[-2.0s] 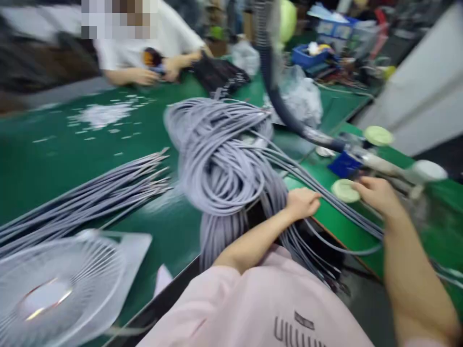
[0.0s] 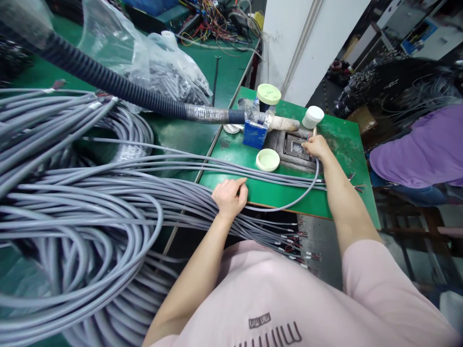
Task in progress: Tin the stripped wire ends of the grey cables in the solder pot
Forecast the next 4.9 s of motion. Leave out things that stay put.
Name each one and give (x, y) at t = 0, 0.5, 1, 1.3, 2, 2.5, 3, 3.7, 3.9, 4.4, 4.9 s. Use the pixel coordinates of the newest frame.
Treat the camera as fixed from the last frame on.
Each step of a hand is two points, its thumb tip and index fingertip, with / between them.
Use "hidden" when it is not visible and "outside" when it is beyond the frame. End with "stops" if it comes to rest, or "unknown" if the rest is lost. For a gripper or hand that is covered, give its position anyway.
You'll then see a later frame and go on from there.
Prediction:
grey cable with stripped wire ends: (298, 200) (301, 199) (317, 231) (308, 242) (301, 240) (299, 239) (293, 239) (297, 253) (303, 243) (299, 242) (296, 242)
left hand: (242, 184)/(246, 180) (243, 184)/(246, 181) (266, 191)/(268, 186) (296, 208)/(295, 201) (290, 206)/(299, 207) (298, 216)/(299, 220) (294, 216)/(295, 217) (301, 233)/(296, 235) (300, 223)/(297, 229) (298, 213)/(296, 215) (294, 214)/(296, 216)
right hand: (302, 145)/(305, 150) (304, 145)/(307, 150) (312, 185)/(312, 191) (296, 202)/(296, 210) (293, 212)/(291, 225) (293, 202)/(293, 209) (314, 195)/(311, 200) (308, 194)/(305, 204) (338, 199)/(327, 206) (301, 208)/(296, 213) (300, 205)/(294, 202)

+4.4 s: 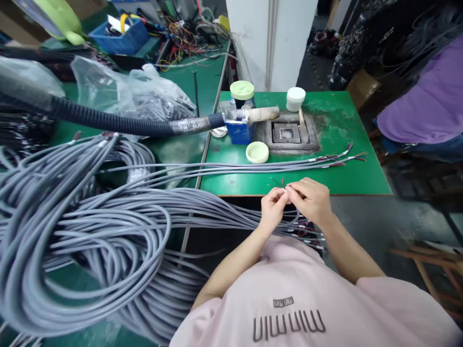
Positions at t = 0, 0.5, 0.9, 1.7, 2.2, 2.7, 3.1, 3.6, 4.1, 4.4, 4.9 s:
grey cable with stripped wire ends: (295, 220) (294, 220) (292, 222) (288, 225) (292, 220) (304, 184) (290, 176) (287, 176) (293, 165) (296, 155) (294, 153)
left hand: (291, 193)/(291, 196) (285, 194)/(290, 197) (289, 202)/(296, 204) (278, 191)/(280, 183) (274, 179)/(276, 175) (296, 241)/(296, 241) (291, 203)/(282, 208) stops
right hand: (289, 187)/(287, 193) (287, 184)/(283, 183) (280, 185)/(282, 190) (284, 189)/(282, 193) (285, 202)/(273, 199) (285, 130)/(278, 127) (258, 131)/(255, 132) (253, 135)/(249, 136) (275, 113)/(271, 113) (292, 108)/(288, 108) (289, 113)/(286, 113)

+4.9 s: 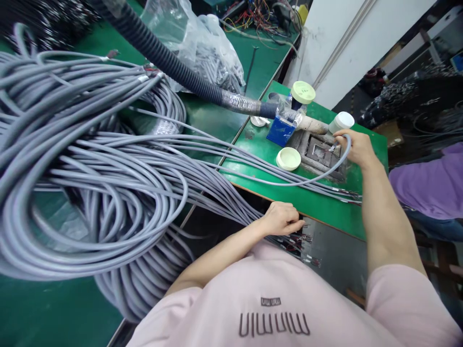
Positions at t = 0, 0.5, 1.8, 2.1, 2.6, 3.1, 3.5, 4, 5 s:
grey cable with stripped wire ends: (322, 176) (341, 212) (313, 273) (312, 273) (311, 271) (300, 277) (293, 244) hidden hidden
grey cable with stripped wire ends: (307, 185) (307, 185) (307, 185) (307, 185) (307, 185) (307, 185) (312, 188) (326, 221) (292, 265)
left hand: (304, 224)/(291, 225) (306, 236)/(304, 237) (318, 225)/(321, 230) (315, 223)/(319, 228) (312, 220)/(318, 225) (319, 229)/(318, 226) (307, 198)/(309, 190) (317, 227)/(314, 226) (310, 209)/(308, 206)
right hand: (337, 139)/(332, 136) (356, 163)/(348, 153) (316, 262)/(308, 261) (315, 260)/(306, 258) (312, 257)/(304, 256) (312, 260)/(303, 254) (312, 265)/(306, 251) (366, 223)/(356, 209) (308, 234)/(300, 234)

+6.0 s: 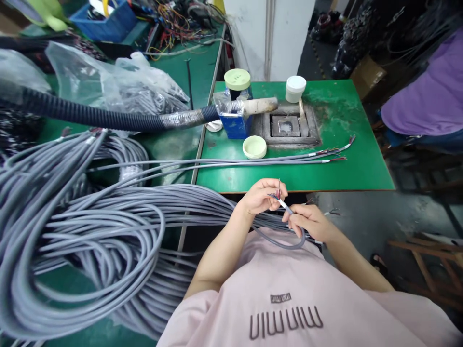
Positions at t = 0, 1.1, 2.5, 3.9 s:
grey cable with stripped wire ends: (295, 246) (308, 207) (293, 216) (301, 175)
left hand: (281, 192)/(282, 196) (291, 193)/(284, 195) (273, 179)/(273, 182) (258, 173)/(260, 175)
right hand: (289, 216)/(284, 223) (280, 206)/(286, 185) (282, 181)/(285, 186) (281, 119)/(288, 122)

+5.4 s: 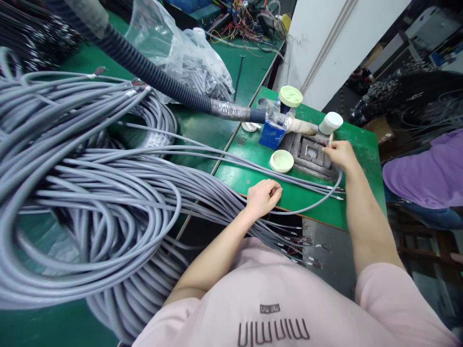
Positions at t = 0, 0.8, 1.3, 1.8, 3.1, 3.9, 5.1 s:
grey cable with stripped wire ends: (318, 202) (313, 246) (313, 245) (312, 236) (308, 239) (303, 234) (303, 249)
left hand: (280, 189)/(280, 192) (303, 203)/(301, 201) (302, 200)/(307, 201) (315, 207)/(310, 204) (316, 220)/(310, 215) (311, 218)/(304, 213) (305, 223)/(305, 221)
right hand: (323, 150)/(328, 155) (303, 201)/(304, 206) (309, 210)/(313, 194) (309, 199)/(311, 195) (337, 199)/(333, 205) (312, 198)/(312, 204) (306, 199)/(305, 200)

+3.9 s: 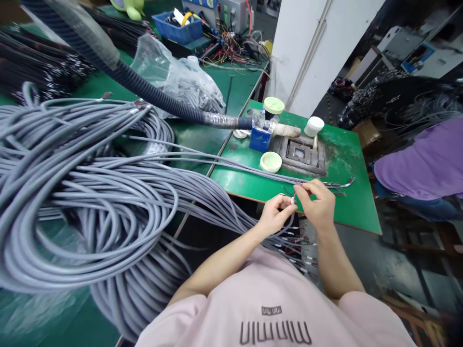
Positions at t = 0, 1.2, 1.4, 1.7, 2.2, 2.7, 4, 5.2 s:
grey cable with stripped wire ends: (291, 222) (291, 235) (287, 232) (286, 232) (326, 208) (303, 186) hidden (321, 181)
left hand: (297, 207)/(293, 204) (291, 211)/(293, 211) (285, 203)/(288, 204) (281, 193)/(284, 193) (312, 268)/(322, 267) (289, 209)/(291, 207) (289, 210)/(292, 208) (297, 224)/(300, 223)
right hand: (295, 187)/(296, 193) (290, 189)/(290, 190) (295, 189)/(294, 189) (294, 208)/(285, 201) (339, 155)/(330, 150) (294, 134)/(292, 140) unknown

